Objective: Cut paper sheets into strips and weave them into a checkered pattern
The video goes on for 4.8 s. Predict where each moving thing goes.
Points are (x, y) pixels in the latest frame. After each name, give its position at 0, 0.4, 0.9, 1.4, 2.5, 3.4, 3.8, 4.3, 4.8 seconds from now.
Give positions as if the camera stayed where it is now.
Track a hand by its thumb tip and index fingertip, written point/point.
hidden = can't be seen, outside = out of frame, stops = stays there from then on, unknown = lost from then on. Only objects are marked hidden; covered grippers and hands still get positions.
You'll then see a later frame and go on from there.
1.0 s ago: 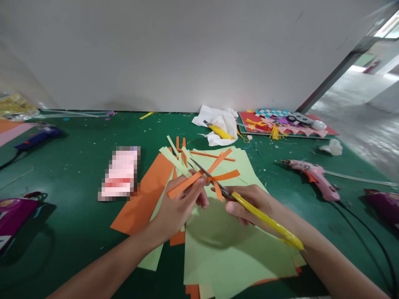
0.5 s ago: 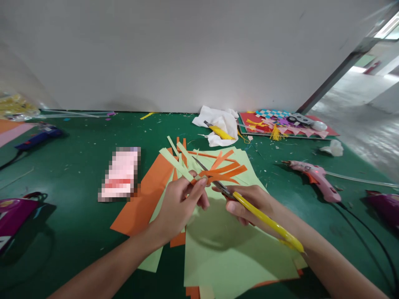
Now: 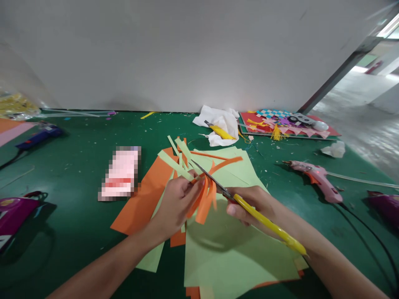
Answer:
scissors with yellow and red handles: (242, 202) (242, 201) (241, 201) (240, 203) (236, 200) stops
left hand: (207, 176)/(203, 206) (207, 177)/(203, 205) (202, 176)/(202, 208) (202, 174)/(202, 210) (204, 186)/(202, 210) (202, 179)/(200, 209) (201, 178)/(201, 209) stops

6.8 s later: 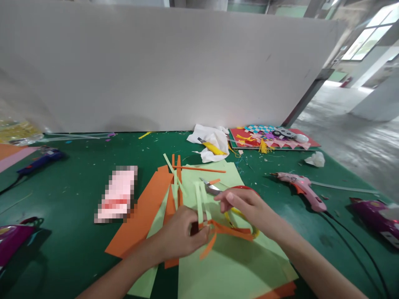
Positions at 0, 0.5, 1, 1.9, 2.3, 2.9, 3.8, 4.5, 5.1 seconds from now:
scissors with yellow and red handles: (228, 200) (229, 194) (229, 194) (229, 194) (229, 194) (229, 194) (228, 201) (243, 197) (242, 208)
woven orange and green paper strips: (205, 222) (209, 220) (210, 221) (211, 218) (210, 216) (206, 203) (187, 185) (179, 184) (185, 184)
left hand: (207, 225)/(194, 237) (211, 223)/(205, 234) (215, 225)/(212, 232) (213, 218)/(206, 231) (209, 210)/(201, 225) (209, 208)/(199, 217) (197, 188)/(197, 195) (189, 187)/(187, 194) (193, 190)/(190, 202)
right hand: (222, 196)/(218, 206) (212, 224)/(217, 232) (212, 231)/(217, 229) (212, 220)/(215, 222) (212, 213)/(216, 219) (221, 193)/(219, 197) (233, 209)/(226, 189) (240, 205)/(231, 194) (241, 216)/(232, 203)

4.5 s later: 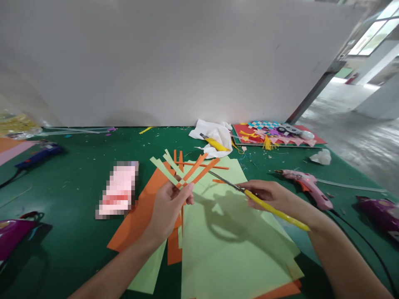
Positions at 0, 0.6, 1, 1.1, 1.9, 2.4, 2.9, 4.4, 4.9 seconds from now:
scissors with yellow and red handles: (249, 194) (248, 205) (243, 207) (243, 207) (239, 207) (237, 207) (236, 206) (254, 179) (250, 184)
woven orange and green paper strips: (182, 180) (188, 180) (195, 186) (195, 186) (194, 188) (194, 188) (193, 187) (200, 189) (210, 197)
left hand: (193, 183)/(191, 190) (197, 186)/(193, 199) (203, 194)/(204, 200) (204, 194)/(204, 200) (204, 193)/(202, 202) (204, 192)/(200, 200) (203, 192)/(199, 199) (207, 194)/(203, 205) (218, 206)/(212, 215)
right hand: (245, 202)/(236, 191) (246, 214)/(236, 200) (240, 217)/(228, 200) (239, 217)/(227, 201) (235, 217)/(225, 204) (233, 215)/(224, 205) (232, 215)/(223, 204) (244, 183)/(239, 179) (234, 198)/(235, 179)

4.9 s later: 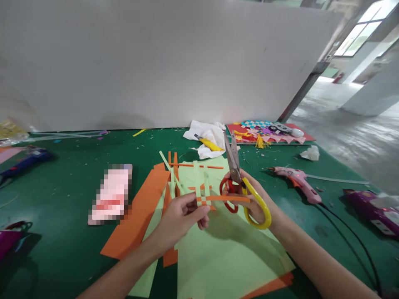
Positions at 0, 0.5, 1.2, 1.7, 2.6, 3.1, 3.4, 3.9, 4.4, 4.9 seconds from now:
scissors with yellow and red handles: (240, 183) (244, 180) (248, 179) (247, 181) (241, 184) (262, 180) (254, 187) (244, 203) (241, 207) (240, 206)
woven orange and green paper strips: (204, 198) (204, 198) (211, 200) (218, 210) (213, 211) (193, 188) (183, 179) (192, 189) (195, 191) (196, 192)
left hand: (211, 206)/(206, 215) (211, 206)/(208, 213) (210, 201)/(209, 205) (207, 209)/(212, 214) (212, 212)/(214, 204) (197, 192)/(192, 195) (188, 184)/(186, 186) (194, 191)/(187, 187) (197, 195)/(189, 188) (198, 197)/(189, 188)
right hand: (226, 197)/(228, 179) (238, 189)/(231, 176) (232, 186)/(236, 173) (229, 188)/(234, 175) (225, 189)/(230, 178) (246, 187)/(247, 176) (241, 196)/(243, 184) (235, 218)/(233, 201) (231, 225)/(233, 211) (230, 223)/(230, 209)

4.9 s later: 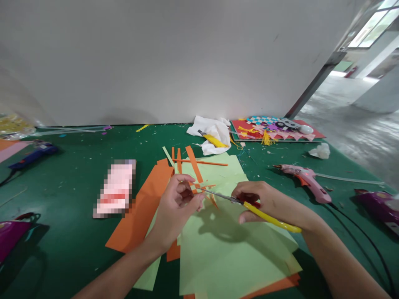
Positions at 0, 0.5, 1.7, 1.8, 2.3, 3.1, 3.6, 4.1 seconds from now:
scissors with yellow and red handles: (246, 203) (245, 203) (245, 203) (245, 203) (245, 200) (246, 185) stops
woven orange and green paper strips: (200, 188) (200, 187) (198, 186) (199, 186) (194, 183) (195, 182) (197, 184) (194, 181)
left hand: (202, 193)/(192, 184) (202, 192)/(194, 183) (202, 191)/(195, 183) (202, 191)/(195, 183) (198, 186)/(192, 181) (198, 183)/(194, 183) stops
right hand: (235, 221)/(235, 206) (236, 222)/(236, 206) (234, 222)/(235, 205) (234, 221)/(235, 205) (237, 220)/(236, 199) (236, 188)/(239, 183) (237, 189)/(238, 183) (237, 194)/(236, 182)

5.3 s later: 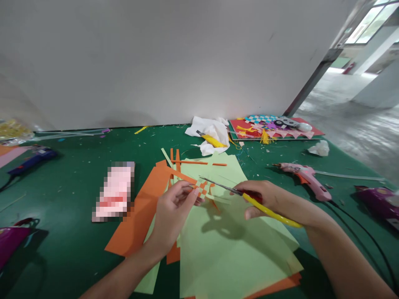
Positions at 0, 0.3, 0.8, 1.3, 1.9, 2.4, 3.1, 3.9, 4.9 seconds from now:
scissors with yellow and red handles: (247, 197) (245, 199) (244, 198) (242, 198) (242, 199) (242, 199) (241, 198) (245, 188) (262, 197)
woven orange and green paper strips: (201, 188) (205, 191) (205, 191) (206, 193) (207, 193) (206, 194) (206, 194) (203, 190) (202, 187)
left hand: (200, 190)/(196, 191) (204, 193)/(200, 197) (205, 192)/(201, 196) (208, 194)/(203, 197) (208, 195)/(205, 199) (209, 194)/(205, 198) (209, 195)/(205, 198) (209, 196)/(202, 187) (200, 187)/(199, 190)
right hand: (241, 215)/(233, 196) (236, 216)/(231, 201) (235, 217)/(234, 204) (232, 216)/(233, 204) (232, 216)/(234, 205) (232, 216)/(232, 204) (232, 217)/(234, 205) (237, 210)/(235, 190) (259, 219)/(249, 202)

